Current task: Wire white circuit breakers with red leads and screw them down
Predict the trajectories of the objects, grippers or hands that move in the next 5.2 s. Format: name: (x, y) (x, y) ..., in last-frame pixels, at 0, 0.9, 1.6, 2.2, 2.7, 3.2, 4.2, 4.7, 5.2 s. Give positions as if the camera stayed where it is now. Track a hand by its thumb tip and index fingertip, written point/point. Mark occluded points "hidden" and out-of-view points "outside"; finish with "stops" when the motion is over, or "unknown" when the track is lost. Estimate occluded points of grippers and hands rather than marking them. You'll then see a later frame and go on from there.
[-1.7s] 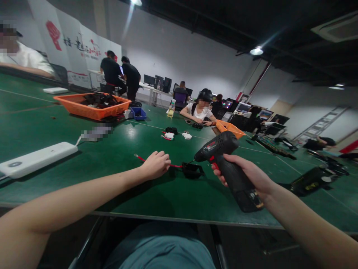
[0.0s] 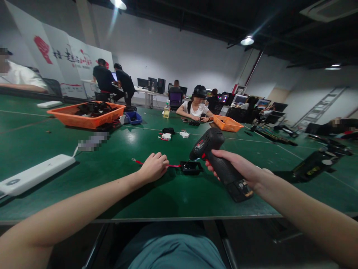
black cordless screwdriver: (219, 158) (220, 159) (221, 160) (221, 150) (220, 158) (223, 161) stops
left hand: (167, 166)/(165, 166) (167, 166)/(165, 166) (167, 166)/(165, 166) (168, 167)/(166, 165) (168, 166)/(166, 165) (168, 166)/(166, 166) (169, 168)/(174, 163) stops
right hand: (209, 151)/(207, 160) (209, 153)/(207, 160) (212, 153)/(208, 161) (212, 147)/(214, 152) (215, 161)/(222, 164) (201, 164)/(201, 150) (193, 175)/(190, 161) stops

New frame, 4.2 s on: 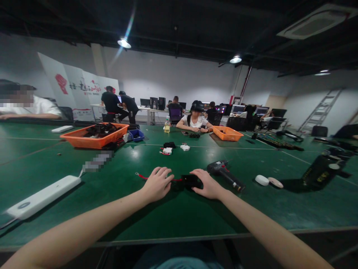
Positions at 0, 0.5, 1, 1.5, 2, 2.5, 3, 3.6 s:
left hand: (170, 183)/(174, 178) (170, 181)/(173, 178) (170, 182)/(173, 179) (170, 181)/(173, 179) (173, 190)/(178, 184) (174, 191)/(179, 185) (170, 185)/(176, 178) (172, 185)/(177, 179)
right hand: (194, 189)/(190, 174) (194, 188)/(190, 174) (193, 188)/(191, 174) (192, 188)/(189, 173) (199, 172)/(193, 168) (198, 173)/(194, 166) (196, 185)/(191, 171) (194, 186)/(190, 167)

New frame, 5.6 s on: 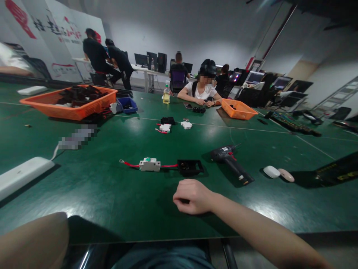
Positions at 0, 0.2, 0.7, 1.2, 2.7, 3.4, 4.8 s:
black terminal block wired to white breaker: (189, 167) (189, 167) (189, 167) (189, 167) (191, 167) (190, 163) (182, 153)

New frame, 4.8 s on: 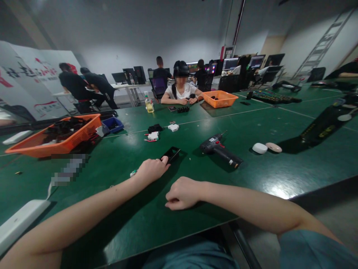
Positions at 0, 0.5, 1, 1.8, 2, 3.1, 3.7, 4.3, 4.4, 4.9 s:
black terminal block wired to white breaker: (171, 155) (147, 149) (124, 150) (121, 152) (120, 151) (120, 148) (119, 148) (113, 148) (114, 146) (116, 145)
short red lead: (150, 140) (150, 140) (150, 140) (148, 143) (149, 143) (149, 143) (151, 143) (154, 181) (158, 180) (158, 180)
left hand: (169, 165)/(164, 161) (147, 158)/(141, 158) (125, 156)/(122, 159) (125, 156)/(117, 158) (123, 155)/(116, 157) (123, 150)/(120, 147) (122, 149)/(121, 147) (121, 151)/(120, 145) (121, 150)/(120, 144) (124, 150)/(121, 144)
right hand: (168, 206)/(177, 203) (167, 203)/(176, 200) (158, 169)/(156, 163) (147, 145)/(146, 142) (147, 145)/(146, 143) (149, 144)/(150, 144) (149, 145)/(149, 145) (151, 189)/(144, 180) (147, 172)/(143, 165) (149, 144)/(149, 139)

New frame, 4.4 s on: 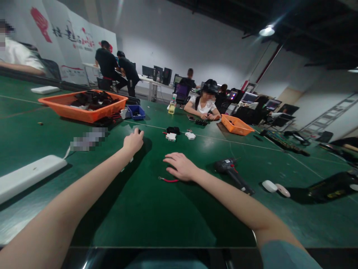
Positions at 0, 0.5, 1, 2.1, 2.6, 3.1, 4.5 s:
white circuit breaker: (171, 137) (171, 137) (171, 137) (185, 168) (185, 175) stops
right hand: (167, 169)/(163, 161) (170, 143)/(171, 138) (170, 143)/(170, 139) (189, 179)/(182, 173) (186, 154)/(182, 152) (173, 141)/(172, 134) (175, 141)/(174, 137)

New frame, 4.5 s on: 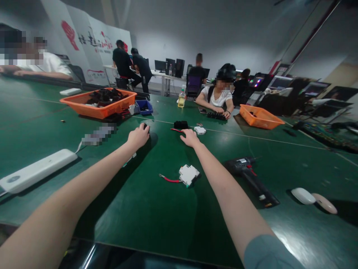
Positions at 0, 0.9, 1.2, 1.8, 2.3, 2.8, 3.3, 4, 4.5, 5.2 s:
short red lead: (177, 131) (179, 137) (172, 163) (173, 169) stops
black terminal block: (181, 125) (181, 125) (181, 125) (181, 125) (179, 125) (182, 134) (193, 148) (198, 160) stops
left hand: (150, 134)/(149, 128) (146, 136)/(147, 127) (149, 135)/(149, 128) (147, 134)/(146, 127) (143, 132)/(142, 124) (144, 133)/(141, 126) (142, 133)/(140, 127) (144, 135)/(140, 127) (145, 139)/(144, 127) (143, 140)/(147, 127)
right hand: (181, 136)/(181, 132) (184, 140)/(185, 141) (180, 156)/(180, 157) (176, 145)/(175, 144) (182, 128)/(182, 120) (183, 134)/(186, 133) (195, 153)/(196, 146) (178, 146)/(175, 141) (182, 147)/(180, 147) (204, 178)/(201, 177)

